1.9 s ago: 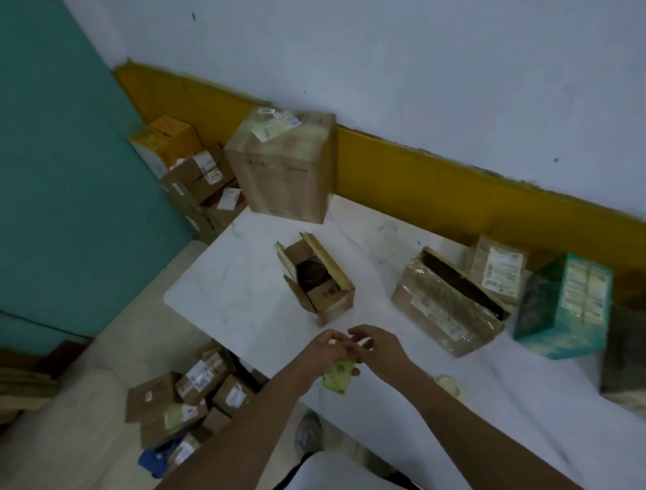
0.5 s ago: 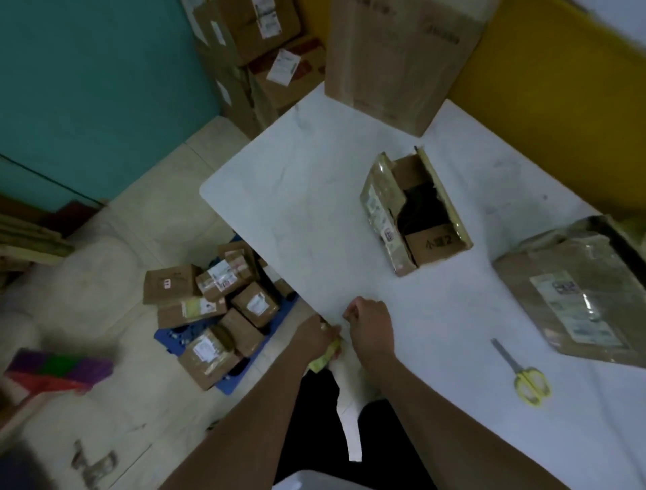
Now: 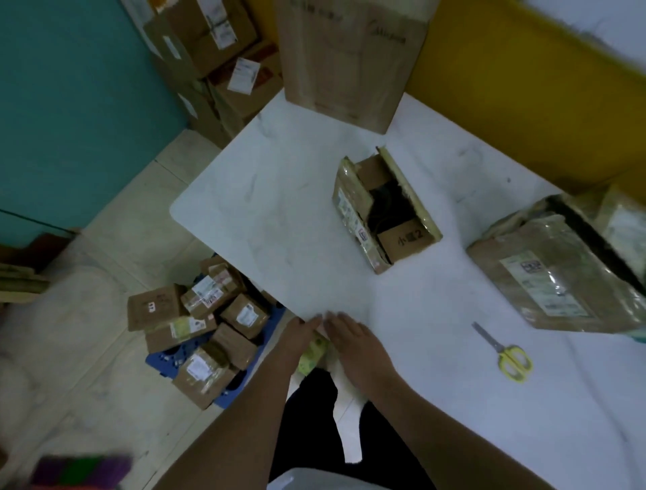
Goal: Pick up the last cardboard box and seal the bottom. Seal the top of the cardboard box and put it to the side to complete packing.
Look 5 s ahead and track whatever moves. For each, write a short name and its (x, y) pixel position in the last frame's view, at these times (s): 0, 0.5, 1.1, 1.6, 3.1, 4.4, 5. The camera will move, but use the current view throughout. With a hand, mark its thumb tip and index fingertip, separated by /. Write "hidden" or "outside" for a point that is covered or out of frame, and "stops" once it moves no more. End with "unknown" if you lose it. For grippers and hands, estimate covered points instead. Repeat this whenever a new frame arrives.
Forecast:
yellow-green tape roll: (312, 356) hidden hidden hidden hidden (354, 398) (354, 398)
long brown cardboard box with shipping label: (557, 271) (557, 271) (545, 289) (532, 321) (468, 367) (506, 311) (477, 327)
left hand: (323, 317)/(318, 314) (396, 304)/(397, 297) (539, 291)/(545, 290) (567, 288)/(543, 291) (494, 296)/(481, 300) (492, 269)/(472, 287) (482, 314)/(494, 263)
right hand: (343, 349)/(330, 324) (468, 324)/(470, 300) (579, 289)/(580, 294) (572, 332)/(558, 333) (562, 356)/(564, 334) (629, 341)/(604, 339) (574, 344)/(555, 344)

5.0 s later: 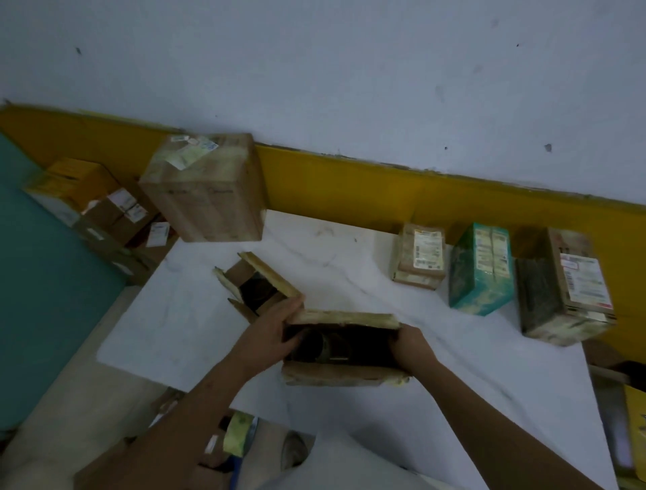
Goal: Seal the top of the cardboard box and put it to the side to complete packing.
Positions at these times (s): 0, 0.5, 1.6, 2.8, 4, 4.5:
yellow-green tape roll: (239, 434) (239, 434) hidden (217, 431) (362, 349) (370, 357)
long brown cardboard box with shipping label: (344, 349) (337, 367) (319, 365) (332, 368) stops
left hand: (306, 333)/(303, 298) (311, 374)/(308, 343) (278, 359)/(269, 331) (234, 399)/(226, 410) (350, 362)/(347, 344) (354, 365)/(348, 341)
right hand: (393, 331)/(389, 337) (375, 363)/(373, 367) (344, 353)/(353, 320) (250, 414)/(254, 421) (394, 354)/(390, 353) (400, 363)/(395, 366)

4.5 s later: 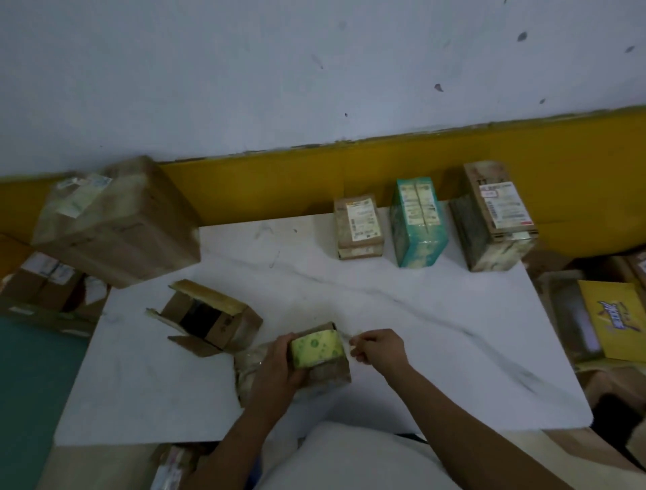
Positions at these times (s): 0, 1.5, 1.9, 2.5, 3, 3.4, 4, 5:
yellow-green tape roll: (317, 350) (206, 390) (213, 396) (211, 398) (235, 418) (253, 415) (290, 382) (296, 394)
long brown cardboard box with shipping label: (293, 370) (290, 374) (289, 375) (300, 371) (290, 337) (291, 328) (297, 304) (297, 304)
yellow-handled scissors: hidden hidden hidden (309, 358) (309, 358) (309, 358) (342, 338) (254, 313)
left hand: (309, 361)/(299, 338) (215, 400)/(211, 355) (229, 403)/(223, 380) (233, 400)/(222, 389) (257, 400)/(254, 397) (273, 397)/(276, 397) (296, 357)/(289, 362) (299, 365)/(295, 363)
right hand: (357, 341)/(352, 346) (333, 330)/(336, 323) (334, 339)/(346, 316) (243, 394)/(293, 369) (247, 379)/(282, 327) (261, 376)/(283, 331) (348, 347)/(359, 345) (257, 326)/(263, 318)

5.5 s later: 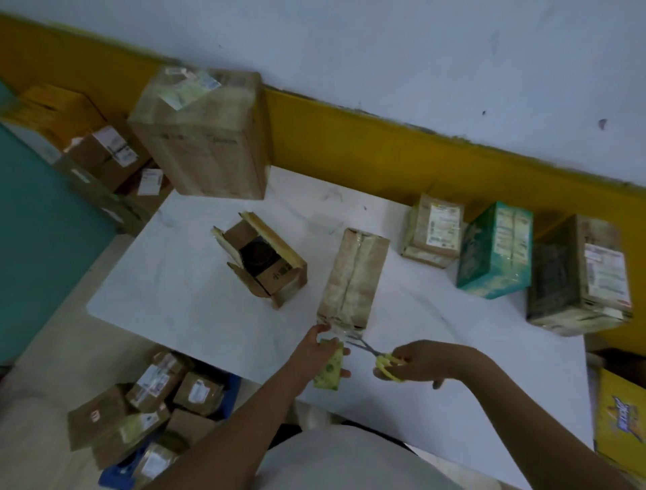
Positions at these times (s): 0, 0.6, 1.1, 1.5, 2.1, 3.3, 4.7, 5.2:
yellow-green tape roll: (329, 366) (325, 370) (299, 389) (290, 410) (232, 426) hidden hidden hidden
long brown cardboard box with shipping label: (353, 282) (353, 282) (353, 282) (353, 282) (353, 282) (353, 282) (364, 272) (394, 228)
yellow-handled scissors: (378, 358) (362, 350) (361, 376) (363, 366) stops
left hand: (340, 338)/(333, 329) (341, 345)/(337, 344) (316, 362)/(313, 362) (303, 390)/(301, 378) (238, 396)/(240, 387) (247, 340)/(237, 329) (369, 263)/(330, 231) (366, 214)/(376, 213)
right hand: (375, 366)/(391, 372) (359, 354)/(371, 363) (362, 387)/(377, 375) (295, 371)/(297, 357) (251, 373)/(250, 380) (287, 365)/(293, 370) (388, 289)/(385, 274) (434, 234)/(414, 226)

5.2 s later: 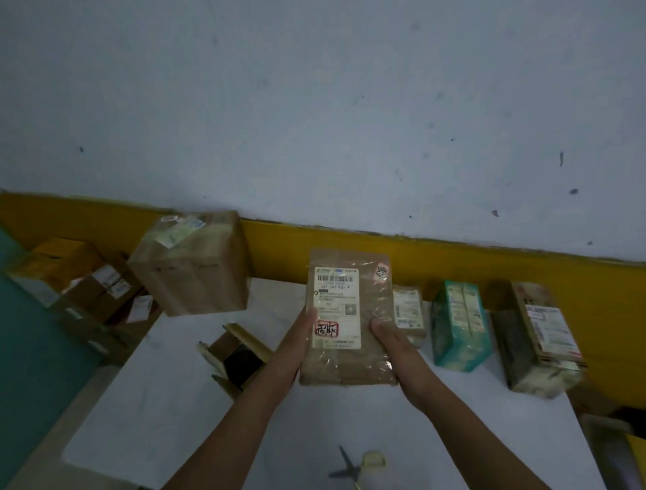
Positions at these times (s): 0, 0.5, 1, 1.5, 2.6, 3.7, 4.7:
yellow-green tape roll: hidden hidden hidden hidden outside (257, 450) (250, 434)
long brown cardboard box with shipping label: (348, 318) (353, 319) (353, 337) (313, 415) (304, 412) stops
left hand: (320, 311)/(330, 309) (337, 325)/(331, 301) (362, 349)/(321, 301) (297, 394)/(299, 397) outside (276, 451)/(266, 440) (263, 427)/(257, 413)
right hand: (372, 319)/(363, 314) (373, 326)/(370, 314) (355, 328)/(371, 315) (323, 404)/(324, 397) outside (303, 437)/(303, 450) (342, 449)/(341, 462)

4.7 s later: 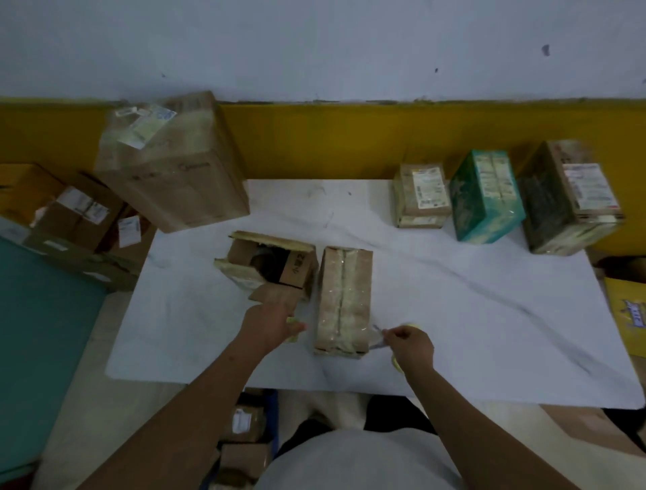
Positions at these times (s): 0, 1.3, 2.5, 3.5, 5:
yellow-green tape roll: (292, 328) (349, 336) (384, 164) (307, 120) (311, 116)
long brown cardboard box with shipping label: (344, 301) (369, 296) (466, 165) (382, 158) (414, 141)
small open cardboard box: (268, 267) (298, 263) stops
left hand: (305, 321)/(294, 310) (366, 329)/(349, 331) (399, 165)/(368, 164) (315, 124)/(335, 122) (343, 121)/(359, 120)
right hand: (384, 327)/(384, 338) (362, 330)/(415, 291) (535, 185)/(492, 183) (443, 182)/(433, 171) (506, 146)/(420, 152)

